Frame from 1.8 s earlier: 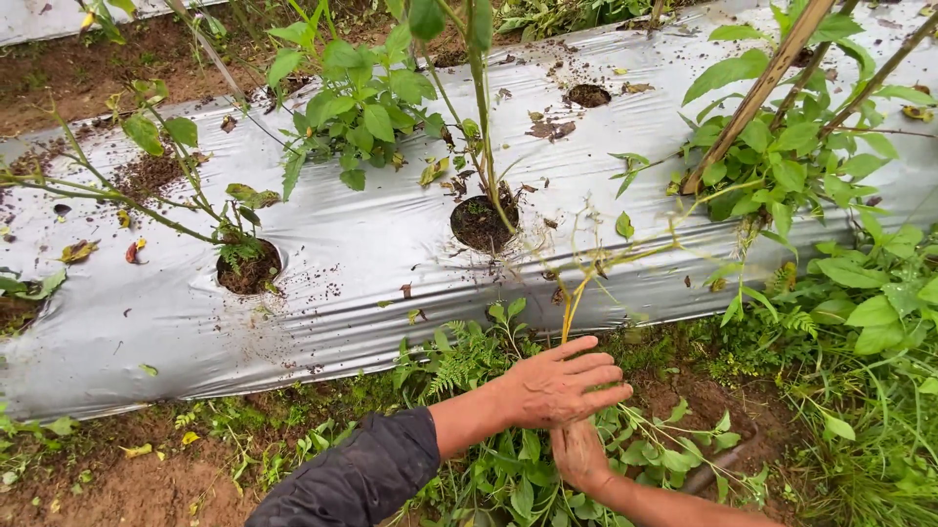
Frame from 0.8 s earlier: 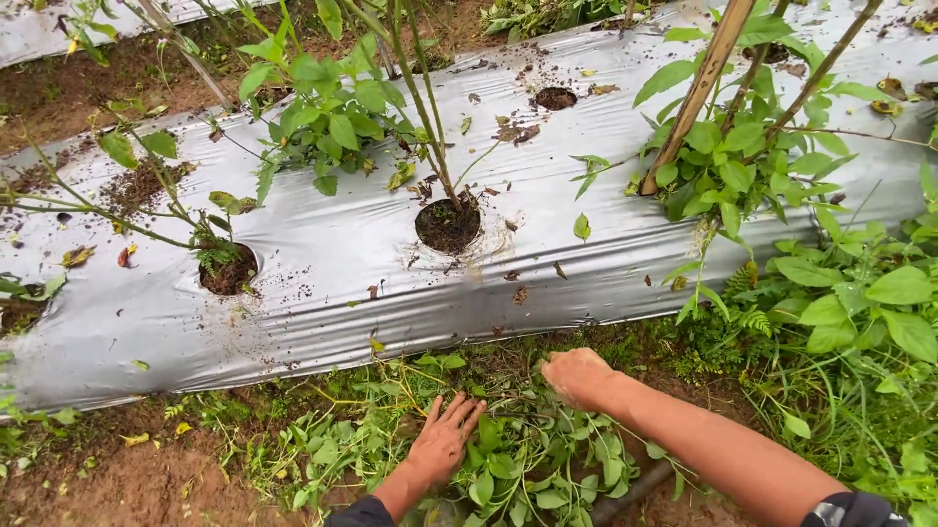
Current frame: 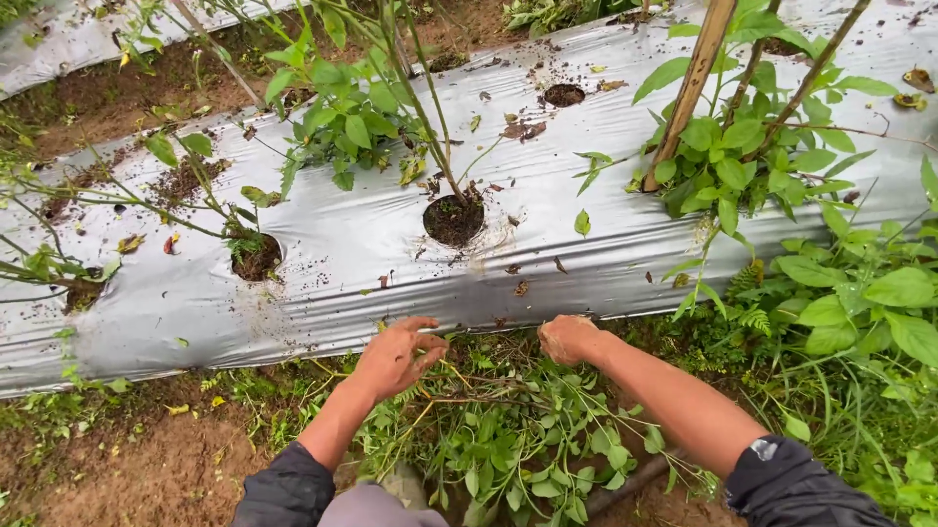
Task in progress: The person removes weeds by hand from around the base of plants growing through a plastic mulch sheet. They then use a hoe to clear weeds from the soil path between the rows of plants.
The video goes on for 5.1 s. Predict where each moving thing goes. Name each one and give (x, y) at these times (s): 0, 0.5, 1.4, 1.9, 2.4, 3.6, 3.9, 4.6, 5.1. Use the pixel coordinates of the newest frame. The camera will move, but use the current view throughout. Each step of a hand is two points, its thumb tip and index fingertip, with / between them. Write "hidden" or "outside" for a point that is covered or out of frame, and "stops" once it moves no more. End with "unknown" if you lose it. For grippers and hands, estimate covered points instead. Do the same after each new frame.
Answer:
bushy broadleaf weed clump with grass blades: (342, 114) (342, 114) (361, 114) (370, 123) (367, 124) (330, 123) (326, 142) (379, 111) (381, 116)
left hand: (443, 355)/(431, 366) (361, 254)/(360, 238) (339, 196)/(326, 182) stops
right hand: (541, 348)/(548, 350) (455, 326)/(468, 331) (389, 166)/(395, 157) (404, 153)/(410, 152) (401, 162)/(412, 148) (345, 157)/(361, 152) (361, 155)/(374, 149) (367, 127)/(387, 134) (366, 133)/(385, 168)

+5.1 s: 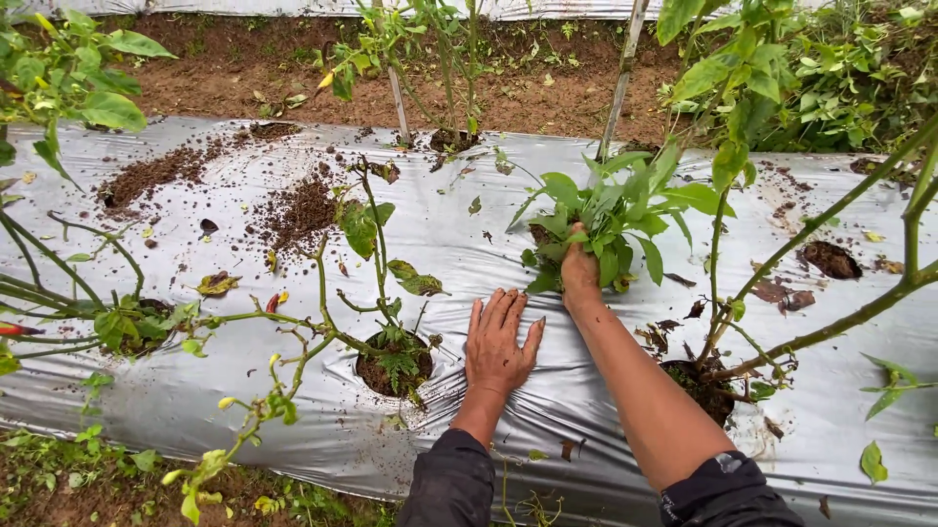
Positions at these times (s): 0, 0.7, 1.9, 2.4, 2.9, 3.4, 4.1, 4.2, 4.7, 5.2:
bushy broadleaf weed clump with grass blades: (608, 212) (534, 283) outside outside stops
left hand: (543, 320)/(526, 295) (533, 354)/(521, 322) outside outside outside outside outside outside outside outside
right hand: (574, 225)/(563, 261) (573, 360)/(576, 358) outside outside outside outside outside outside outside outside

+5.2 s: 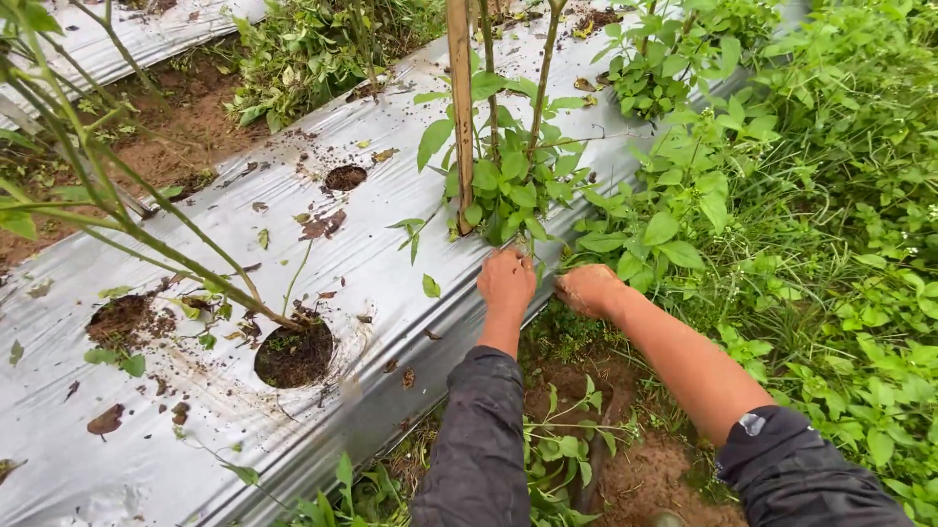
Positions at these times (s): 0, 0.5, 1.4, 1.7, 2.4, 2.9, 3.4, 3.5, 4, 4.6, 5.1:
small weed tuft with muddy roots: hidden hidden hidden hidden hidden hidden hidden hidden hidden (528, 244) (536, 290)
left hand: (525, 260)/(523, 260) (520, 261)/(518, 253) (516, 249)/(504, 242) (516, 251)/(503, 243) (516, 258)/(504, 245) (514, 263)/(505, 241) (515, 266)/(504, 246) (515, 266)/(503, 244) (516, 270)/(504, 238) (516, 271)/(505, 241) (507, 269)/(504, 248)
right hand: (560, 294)/(569, 295) (542, 265)/(537, 248) (535, 215)/(535, 179) (535, 227)/(535, 189) (528, 219)/(532, 219) (527, 219)/(532, 221) (525, 215)/(529, 219) (525, 216)/(530, 219) (531, 211)/(533, 222) (525, 239)/(538, 242) (539, 298)/(547, 300)

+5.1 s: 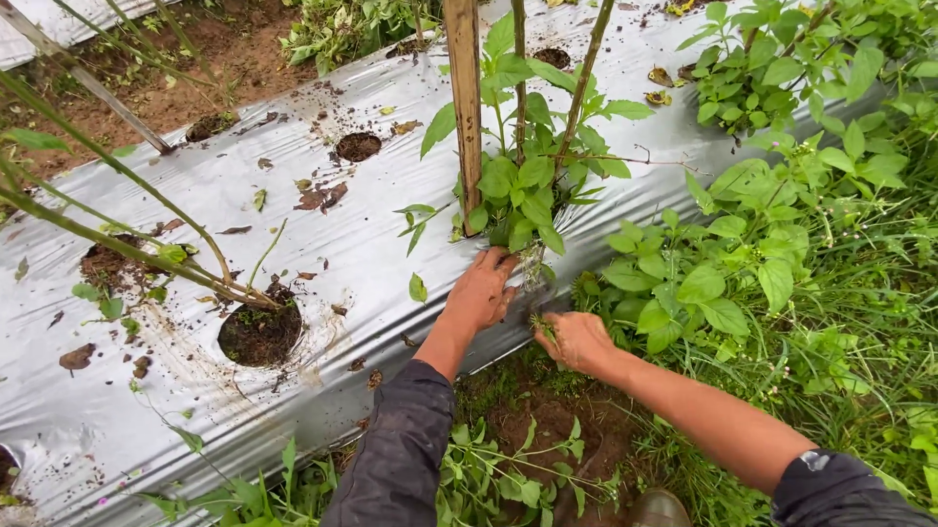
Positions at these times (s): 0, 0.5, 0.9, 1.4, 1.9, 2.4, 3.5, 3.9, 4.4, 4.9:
short broadleaf weed sprig: hidden (511, 201) (511, 201) (525, 199) (539, 199) (519, 252) hidden hidden hidden hidden
small-leaved weed tuft: hidden hidden hidden hidden hidden hidden (493, 222) (496, 231) (508, 269) hidden
left hand: (510, 294)/(513, 269) (494, 290)/(492, 263) (494, 297)/(491, 261) (493, 299)/(490, 260) (494, 296)/(490, 259) (497, 289)/(491, 260) (493, 297)/(489, 264) (494, 295)/(490, 261) (487, 291)/(486, 271) (493, 293)/(491, 263)
right hand: (540, 333)/(552, 335) (529, 253)/(547, 214) (502, 241)/(514, 226) (518, 228)/(522, 226) (533, 243)/(535, 257) (531, 280)/(538, 284) (522, 248)/(530, 239) (533, 264)/(540, 254) (533, 305)/(544, 287) (507, 240)/(516, 199)

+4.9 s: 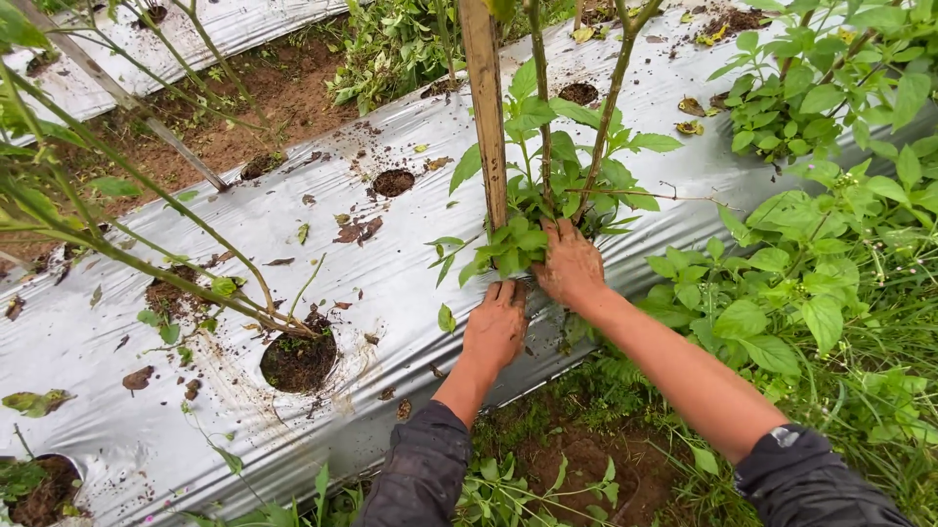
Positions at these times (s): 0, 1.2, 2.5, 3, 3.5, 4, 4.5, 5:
weed sprig with large pointed leaves: (623, 154) (623, 154) (617, 159) (652, 230) (637, 261) (638, 272) hidden hidden
right hand: (536, 268)/(544, 228) (556, 259)/(579, 230) (597, 247)/(594, 238) (578, 263)/(591, 263) (568, 295)/(564, 281) (567, 247)/(567, 213) (562, 259)/(553, 232) (558, 259)/(544, 239)

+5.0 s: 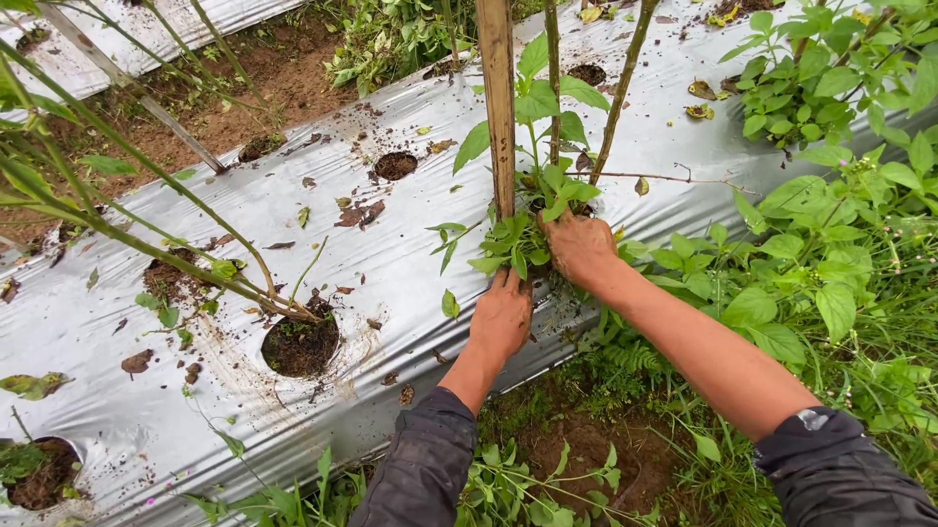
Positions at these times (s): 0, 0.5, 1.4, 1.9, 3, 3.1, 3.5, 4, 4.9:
tall leafy weed bunch: (539, 158) (527, 191) (523, 210) (540, 293) (555, 213) (556, 210) (575, 204) (519, 289) (417, 383)
left hand: (523, 309)/(524, 281) (524, 310)/(524, 278) (523, 311)/(521, 284) (529, 336)/(526, 309) (523, 334)/(525, 311) (523, 335)/(525, 312) (525, 336)/(525, 310) (493, 331)/(536, 325) (453, 436)/(443, 432)
right hand: (566, 245)/(552, 225) (522, 221)/(526, 198) (541, 266)/(556, 259) (565, 345)/(570, 313) (591, 219)/(601, 239) (596, 221)/(599, 239) (601, 232)/(608, 248) (575, 303)/(587, 312) (478, 462)/(496, 443)

